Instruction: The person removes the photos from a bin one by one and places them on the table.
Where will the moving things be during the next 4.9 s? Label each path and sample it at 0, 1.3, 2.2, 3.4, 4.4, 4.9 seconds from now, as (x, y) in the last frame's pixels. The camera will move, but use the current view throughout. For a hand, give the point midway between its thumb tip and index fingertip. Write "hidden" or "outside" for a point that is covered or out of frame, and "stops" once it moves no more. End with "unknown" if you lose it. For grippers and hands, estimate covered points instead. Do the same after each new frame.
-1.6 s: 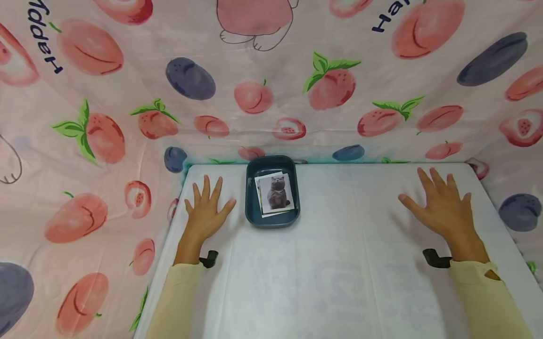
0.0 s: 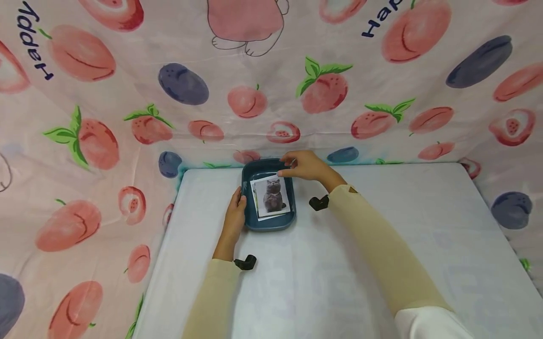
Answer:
dark gray cat photo: (272, 195) (270, 200) (269, 206) (268, 193) (308, 187) (314, 192)
right hand: (281, 168) (263, 185) (265, 193) (265, 173) (304, 166) (310, 172)

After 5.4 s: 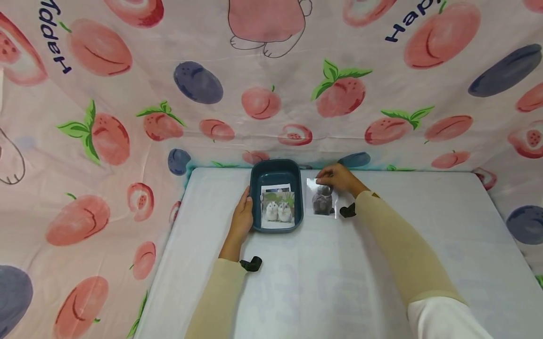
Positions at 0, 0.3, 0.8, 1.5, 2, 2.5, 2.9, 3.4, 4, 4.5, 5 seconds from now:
right hand: (317, 180) (317, 180) (317, 181) (322, 176) (300, 168) (275, 178) (269, 186) (268, 192) (270, 194) (272, 191) (274, 191)

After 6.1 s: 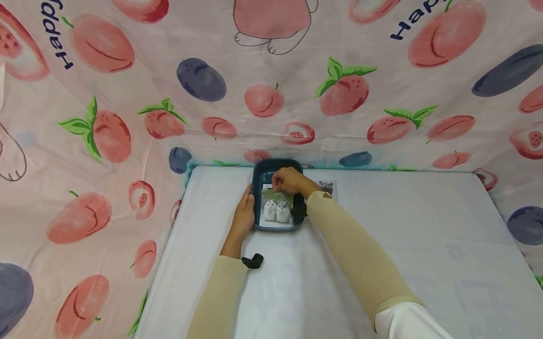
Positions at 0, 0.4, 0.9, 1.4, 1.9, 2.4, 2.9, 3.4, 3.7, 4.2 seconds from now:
two white hamsters photo: (277, 209) (277, 208) (278, 208) (277, 209) (278, 210) (277, 210) (277, 207) (275, 202) (277, 199) (302, 189)
right hand: (276, 190) (273, 189) (273, 192) (274, 192) (276, 194) (276, 192) (276, 191) (276, 188) (278, 184) (301, 170)

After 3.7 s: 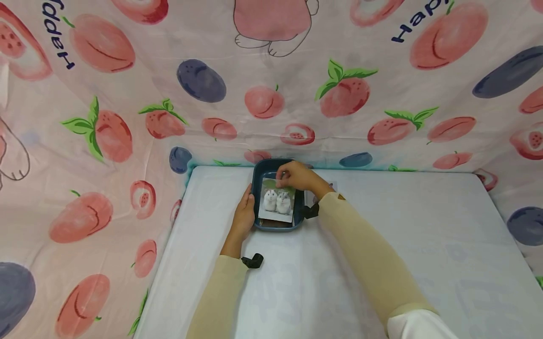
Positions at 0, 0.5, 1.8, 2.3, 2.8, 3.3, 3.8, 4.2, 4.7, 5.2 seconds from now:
two white hamsters photo: (277, 200) (302, 189) (359, 200) stops
right hand: (278, 184) (302, 170) (355, 182) (354, 184) (354, 184) (354, 184) (339, 173) (308, 168) (276, 178) (267, 189)

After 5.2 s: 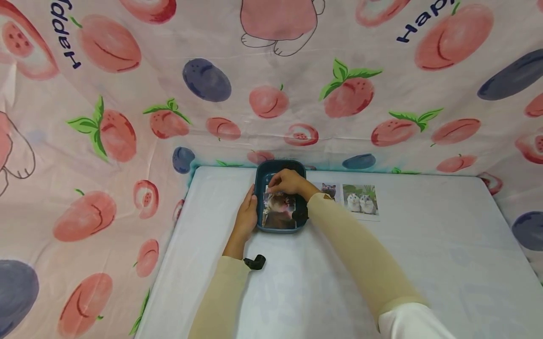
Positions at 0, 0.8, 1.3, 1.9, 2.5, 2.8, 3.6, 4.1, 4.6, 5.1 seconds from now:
brown animal photo: (279, 209) (279, 209) (280, 207) (281, 205) (307, 201) (323, 212) (327, 238) stops
right hand: (270, 189) (273, 193) (273, 194) (275, 184) (301, 180) (316, 191) (322, 218) stops

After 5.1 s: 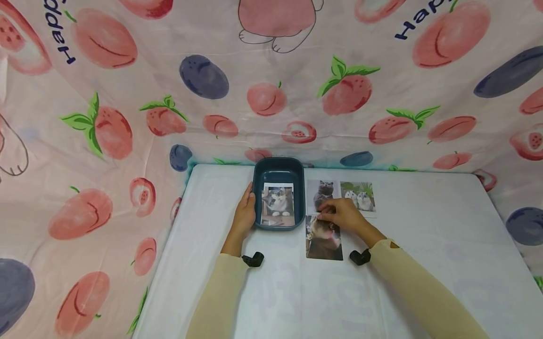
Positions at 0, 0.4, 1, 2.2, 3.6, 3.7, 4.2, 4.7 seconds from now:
gray and white cat photo: (277, 206) (277, 206) (277, 206) (277, 206) (278, 204) (278, 204) (281, 197) (311, 197)
right hand: (319, 214) (317, 202) (285, 175) (269, 189) (272, 189) (272, 188) (280, 176) (309, 175)

